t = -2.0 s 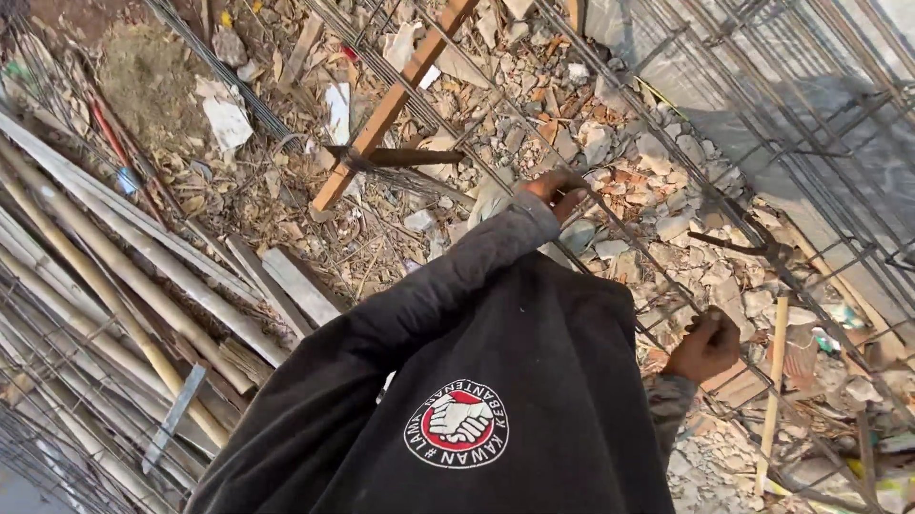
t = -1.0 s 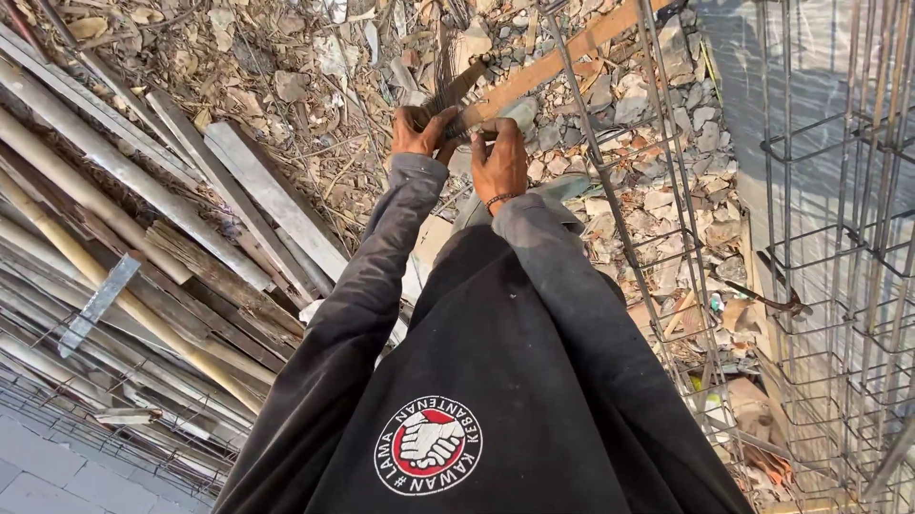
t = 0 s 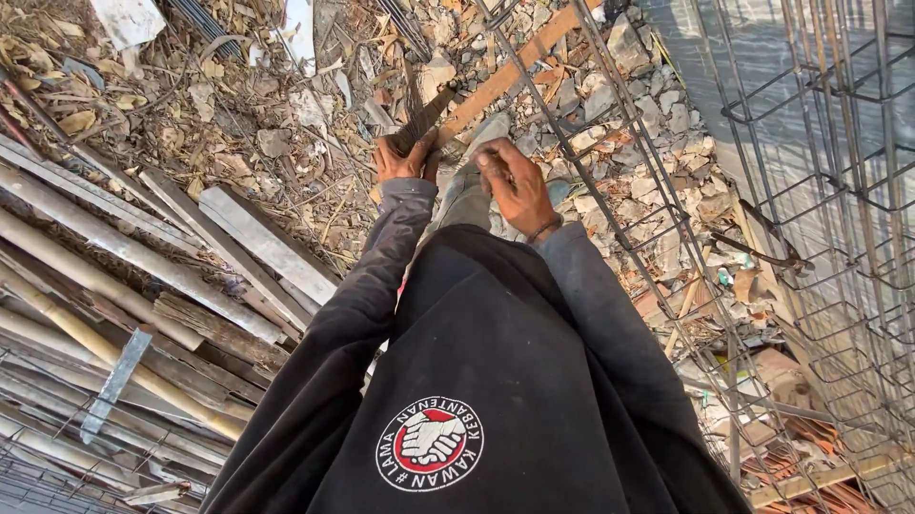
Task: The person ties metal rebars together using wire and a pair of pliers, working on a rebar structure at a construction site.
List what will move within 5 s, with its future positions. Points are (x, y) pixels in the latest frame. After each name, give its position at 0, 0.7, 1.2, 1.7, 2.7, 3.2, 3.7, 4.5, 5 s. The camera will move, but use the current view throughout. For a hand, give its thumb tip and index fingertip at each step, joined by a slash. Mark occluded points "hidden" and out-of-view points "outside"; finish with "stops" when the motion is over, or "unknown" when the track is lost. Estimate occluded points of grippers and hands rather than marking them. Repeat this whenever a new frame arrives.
thin piece of tie wire: hidden (620, 343) outside outside outside outside outside (563, 475) (555, 487)
left hand: (438, 154)/(433, 127) (588, 344)/(632, 281) outside outside outside outside (780, 503)/(762, 496) (645, 363)/(661, 373) (642, 402)/(663, 404)
right hand: (486, 157)/(483, 159) (645, 377)/(631, 363) outside outside outside outside outside outside outside

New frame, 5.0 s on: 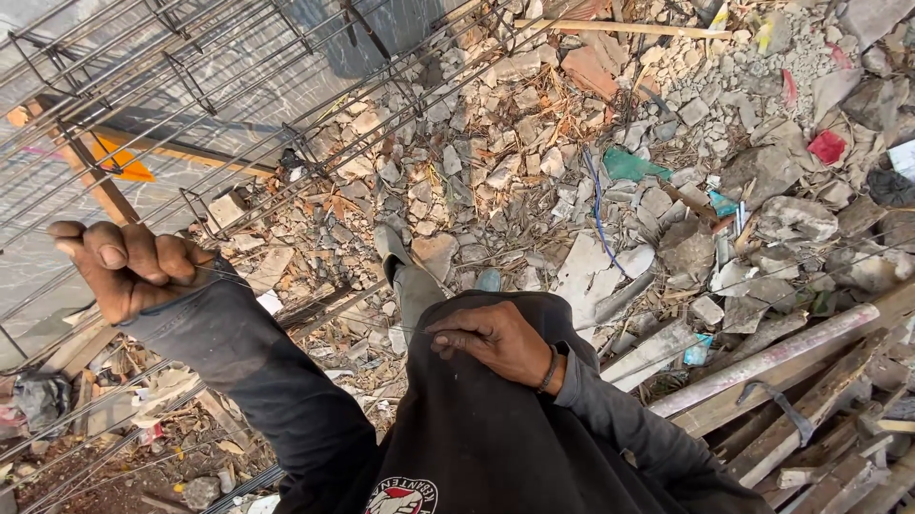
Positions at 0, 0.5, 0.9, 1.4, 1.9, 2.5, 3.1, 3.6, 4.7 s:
thin piece of tie wire: (315, 304) (443, 256) (426, 281) (413, 236) (359, 285) (365, 281) (383, 259) (447, 257) (425, 128)
left hand: (68, 259)/(72, 238) (421, 249)/(424, 241) (356, 212)/(365, 210) (189, 216)/(206, 215) (143, 217)/(170, 214) (160, 223)/(146, 215) (251, 221)/(253, 225) (434, 247)/(437, 252) (410, 98)/(393, 106)
right hand: (444, 340)/(428, 325) (465, 280)/(449, 262) (486, 332)/(470, 321) (595, 280)/(566, 304) (522, 344)/(513, 350) (586, 353)/(566, 384) (527, 306)/(524, 300) (463, 270)/(458, 258) (441, 148)/(441, 146)

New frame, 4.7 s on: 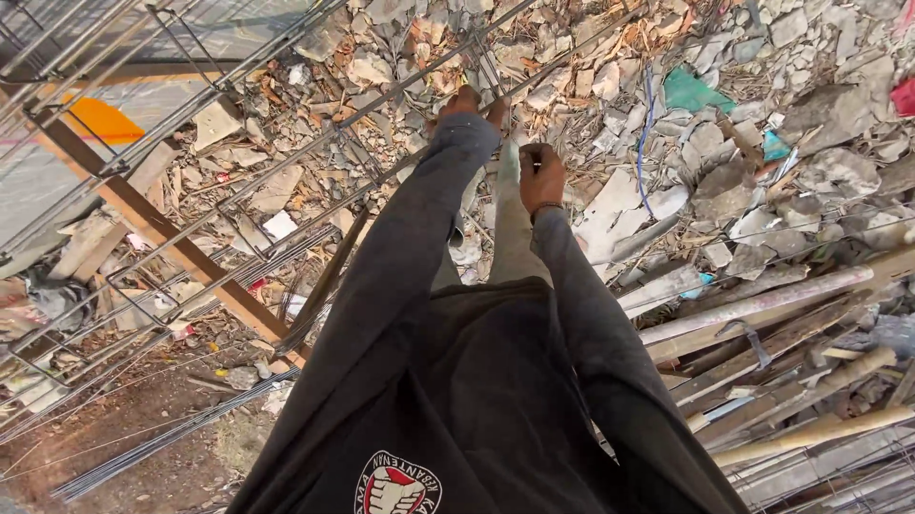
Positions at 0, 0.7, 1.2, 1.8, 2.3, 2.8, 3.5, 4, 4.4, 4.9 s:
thin piece of tie wire: (512, 133) (502, 103) (502, 109) (501, 95) (501, 109) (498, 111) (506, 90) (504, 110) (500, 114) (505, 104)
left hand: (504, 103)/(475, 100) (514, 90)/(503, 93) (508, 96)/(499, 99) (499, 102)/(503, 105) (500, 92)/(494, 107) (498, 88)/(496, 104) (497, 84)/(502, 93) (499, 87)/(492, 105) (490, 83)/(483, 87) (506, 120)/(524, 107)
right hand: (525, 155)/(526, 150) (517, 111)/(511, 109) (512, 106)/(508, 114) (518, 68)/(519, 60) (521, 108)/(520, 96) (516, 99)/(512, 101) (520, 74)/(519, 56) (511, 110)/(518, 101) (512, 101)/(510, 116) outside

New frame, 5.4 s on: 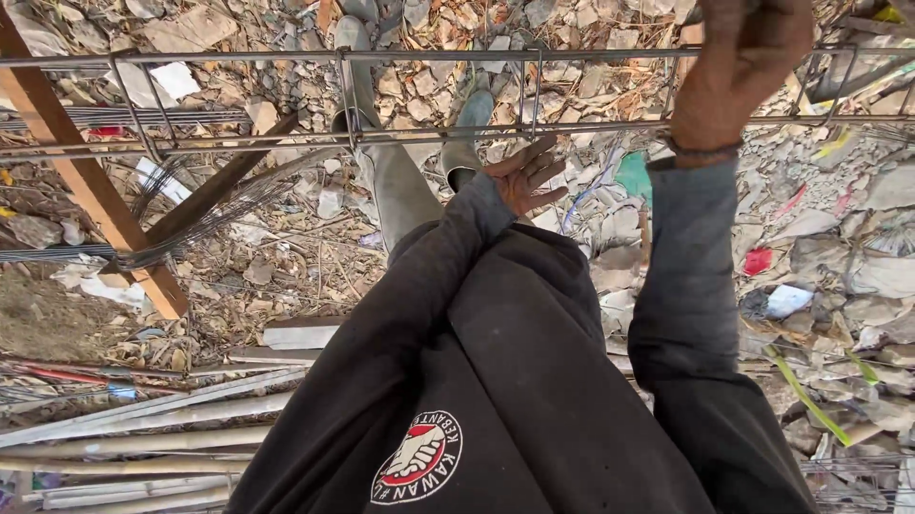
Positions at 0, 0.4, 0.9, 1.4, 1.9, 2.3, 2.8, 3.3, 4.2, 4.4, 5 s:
dark metal pliers: hidden (669, 239) (556, 185) (549, 186) (556, 224) (568, 188) (567, 183) (564, 200) (584, 229) (580, 238) (574, 199)
left hand: (522, 152)/(547, 141) (522, 153)/(543, 153) (521, 163)/(517, 167) (531, 167)/(527, 166) (538, 148)/(556, 167) (547, 152)/(557, 154) (557, 161)/(555, 153) (553, 147)/(556, 172) (585, 133)/(591, 160) (586, 142)/(590, 171) (601, 163)/(591, 171)
right hand: (726, 8)/outside (693, 196)/(668, 192) (552, 223)/(562, 179) (545, 216)/(554, 172) (561, 193)/(541, 221) (580, 229)/(607, 192) (583, 212)/(592, 197) (568, 234)/(614, 205) (588, 286)/(584, 272) (589, 290)/(589, 277) (581, 228)/(577, 227)

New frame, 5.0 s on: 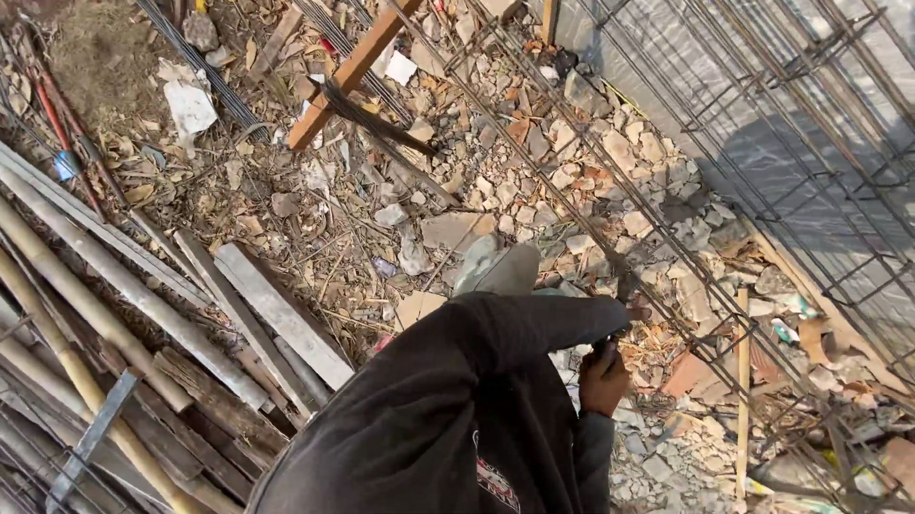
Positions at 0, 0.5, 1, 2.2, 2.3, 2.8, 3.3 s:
dark metal pliers: (610, 331) (611, 327) (610, 338) (593, 320) (582, 340) (698, 422) (642, 403)
left hand: (649, 321)/(630, 327) (626, 314)/(617, 332) (618, 306)/(606, 323) (617, 319)/(604, 318) (621, 326)/(610, 327) (706, 425)/(728, 413) (659, 404)/(688, 416)
right hand: (606, 349)/(596, 353) (597, 359)/(614, 360) (610, 366)/(626, 371) (598, 348)/(571, 346) (594, 368)/(560, 362) (627, 403)/(630, 397) (612, 386)/(633, 377)

